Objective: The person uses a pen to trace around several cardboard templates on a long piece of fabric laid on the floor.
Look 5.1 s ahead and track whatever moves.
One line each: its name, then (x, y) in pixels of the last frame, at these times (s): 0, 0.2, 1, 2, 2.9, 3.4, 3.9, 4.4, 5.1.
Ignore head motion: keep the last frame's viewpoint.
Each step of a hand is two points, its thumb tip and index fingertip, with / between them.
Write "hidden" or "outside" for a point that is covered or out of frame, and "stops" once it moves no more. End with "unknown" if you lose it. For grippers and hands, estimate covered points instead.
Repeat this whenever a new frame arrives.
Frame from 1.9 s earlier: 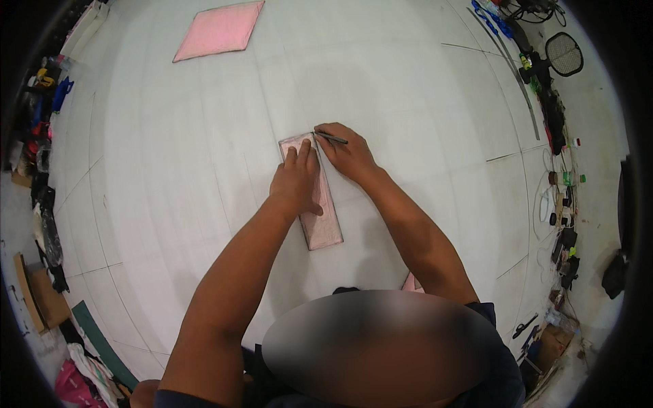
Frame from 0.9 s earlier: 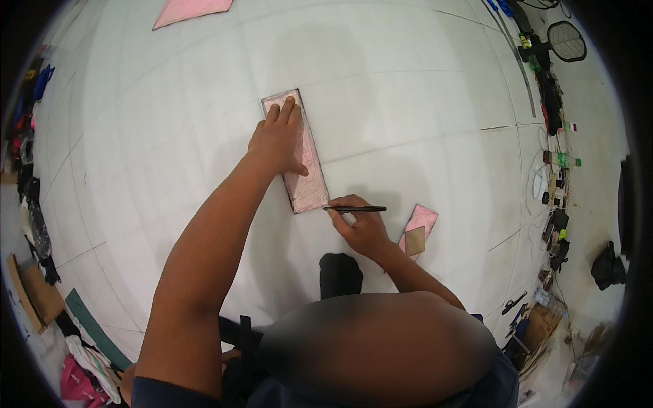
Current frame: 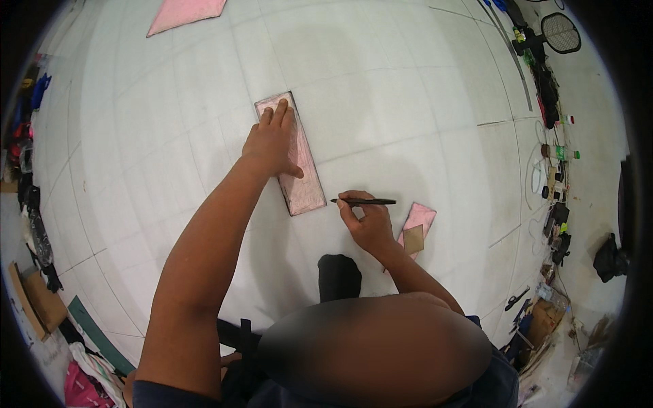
long pink rectangular cardboard template: (291, 153) (291, 153) (329, 145) stops
black pen: (364, 201) (351, 167) (356, 197) (354, 194) (357, 195) (355, 195) (356, 195) (365, 188) (349, 91)
left hand: (296, 176)/(288, 108) (294, 176)/(287, 108) (337, 167)/(325, 115) (311, 154)/(301, 106) (316, 163)/(302, 106) (313, 164)/(305, 104) (329, 164)/(322, 106) (328, 164)/(321, 102) (326, 165)/(322, 100)
right hand: (341, 202)/(342, 196) (331, 164)/(331, 155) (341, 196)/(346, 179) (339, 190)/(344, 171) (339, 195)/(346, 174) (339, 195)/(346, 174) (340, 196)/(346, 175) (351, 182)/(355, 160) (336, 91)/(335, 83)

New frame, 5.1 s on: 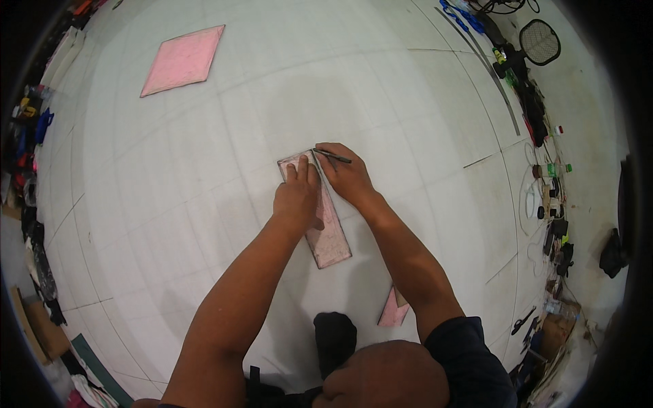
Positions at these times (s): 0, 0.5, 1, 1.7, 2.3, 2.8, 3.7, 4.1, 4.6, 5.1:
long pink rectangular cardboard template: (314, 209) (314, 209) (314, 209) (314, 209) (313, 208) (352, 188) (346, 195) stops
black pen: (333, 155) (358, 250) (377, 261) (373, 258) (340, 263) (360, 238) (363, 243) (370, 244) stops
left hand: (316, 228)/(308, 166) (314, 226)/(308, 164) (313, 226)/(306, 164) (313, 225)/(306, 164) (312, 221)/(306, 165) (311, 214)/(301, 182) (331, 204)/(318, 161) (328, 204)/(318, 159) (334, 219)/(317, 159) (333, 218)/(323, 159)
right hand: (320, 157)/(318, 148) (348, 242)/(345, 233) (352, 264)/(353, 258) (352, 261)/(354, 257) (334, 258)/(336, 240) (352, 237)/(357, 218) (352, 243)/(357, 221) (358, 243)/(364, 223) (361, 245)/(368, 228) (359, 248)/(366, 229)

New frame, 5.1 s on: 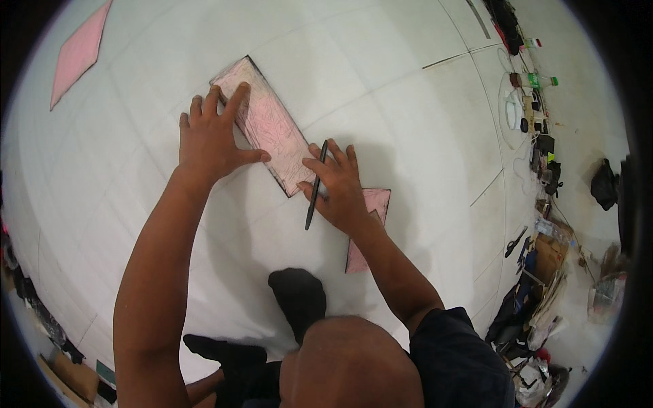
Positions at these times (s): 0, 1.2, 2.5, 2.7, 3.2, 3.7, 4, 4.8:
long pink rectangular cardboard template: (268, 125) (268, 125) (268, 125) (268, 125) (268, 125) (266, 123) (297, 93) (295, 90)
black pen: (316, 185) (276, 65) (329, 195) (328, 196) (364, 174) (304, 187) (337, 152) (397, 233)
short pink cardboard template: (368, 231) (368, 231) (368, 231) (368, 231) (368, 231) (368, 231) (368, 231) (406, 207)
small brown cardboard square: (371, 227) (371, 227) (371, 227) (371, 227) (371, 227) (371, 227) (371, 227) (413, 202)
left hand: (260, 159)/(231, 91) (264, 161)/(251, 82) (262, 158)/(250, 79) (262, 159)/(250, 79) (261, 160)/(251, 78) (243, 165)/(227, 114) (189, 204)/(169, 182) (231, 194)/(214, 170)
right hand: (303, 186)/(305, 162) (259, 67)/(258, 57) (304, 202)/(306, 197) (305, 200)/(308, 194) (340, 175)/(344, 170) (292, 182)/(294, 165) (324, 145)/(327, 127) (398, 230)/(397, 216)

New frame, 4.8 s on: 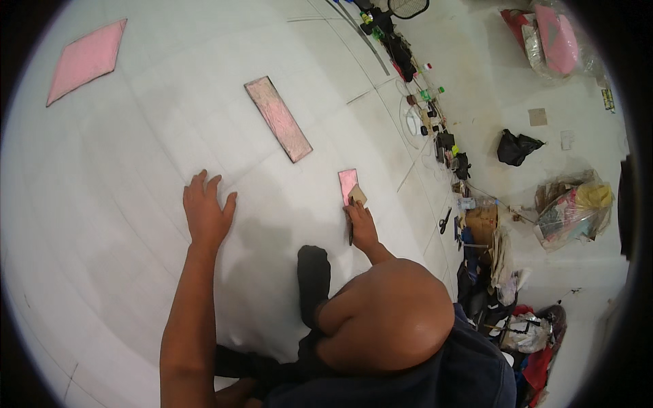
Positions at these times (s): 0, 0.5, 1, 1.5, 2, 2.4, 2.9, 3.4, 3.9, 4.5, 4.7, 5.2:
black pen: (351, 221) (378, 197) (294, 167) (299, 170) (304, 173) (309, 172) (310, 173) (309, 174) (307, 175) (304, 92) (284, 82) (278, 96)
short pink cardboard template: (352, 201) (360, 193) (366, 180) stops
left hand: (232, 194)/(216, 177) (229, 201)/(204, 177) (238, 172)/(218, 147) (267, 142)/(253, 111) (265, 141)/(248, 110) (269, 145)/(247, 109) (272, 152)/(247, 108) (272, 153)/(256, 107) (280, 150)/(258, 104) (280, 151)/(260, 100) stops
right hand: (351, 218)/(348, 208) (368, 175)/(366, 173) (286, 164)/(285, 153) unknown

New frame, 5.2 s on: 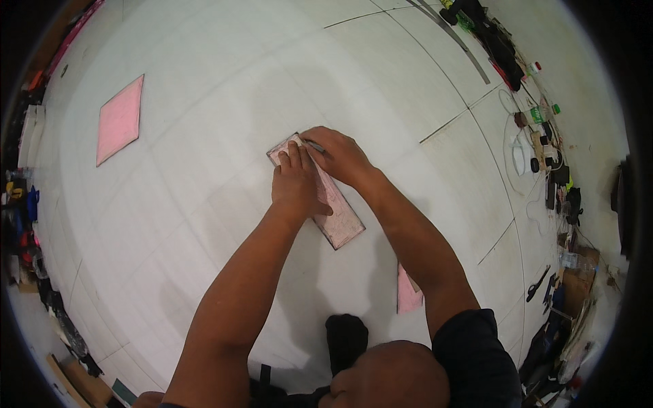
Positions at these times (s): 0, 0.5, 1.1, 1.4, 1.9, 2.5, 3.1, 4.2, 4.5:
long pink rectangular cardboard template: (316, 191) (316, 191) (316, 191) (316, 191) (316, 191) (347, 170) stops
black pen: (314, 146) (382, 244) (366, 248) (364, 244) (406, 227) (373, 236) stops
left hand: (323, 214)/(300, 147) (320, 211)/(295, 147) (319, 211)/(294, 146) (320, 211)/(294, 144) (319, 209)/(293, 145) (341, 188)/(318, 147) (337, 185)/(316, 147) (337, 189)/(311, 145) (338, 192)/(316, 143)
right hand: (310, 148)/(307, 139) (368, 237)/(367, 229) (347, 253)/(347, 248) (348, 247)/(351, 242) (381, 225)/(381, 220) (364, 231)/(368, 218) (368, 229)/(373, 217) stops

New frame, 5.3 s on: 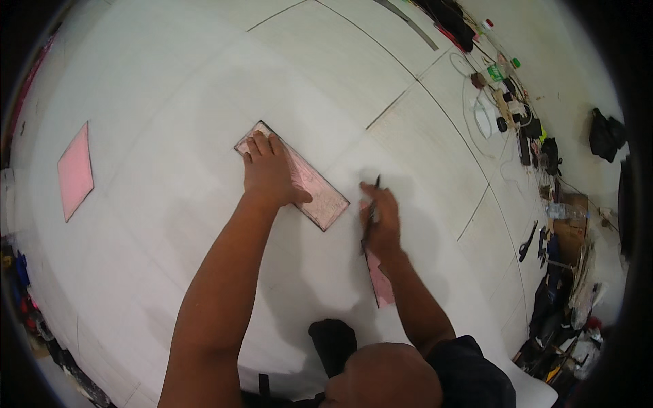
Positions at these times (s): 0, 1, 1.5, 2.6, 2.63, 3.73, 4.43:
long pink rectangular cardboard template: (292, 175) (292, 175) (292, 175) (292, 175) (292, 175) (320, 155) (319, 147)
black pen: (370, 211) (280, 123) (354, 195) (353, 217) (357, 211) stops
left hand: (302, 200)/(267, 136) (304, 202)/(271, 133) (304, 200)/(268, 135) (298, 199)/(265, 134) (298, 199)/(265, 134) (317, 176)/(284, 131) (315, 171)/(277, 128)
right hand: (360, 203)/(363, 189) (273, 125)/(268, 120) (338, 193)/(335, 185) (339, 227)/(339, 222) (342, 222)/(343, 217) (348, 205)/(353, 189) (349, 203)/(354, 186)

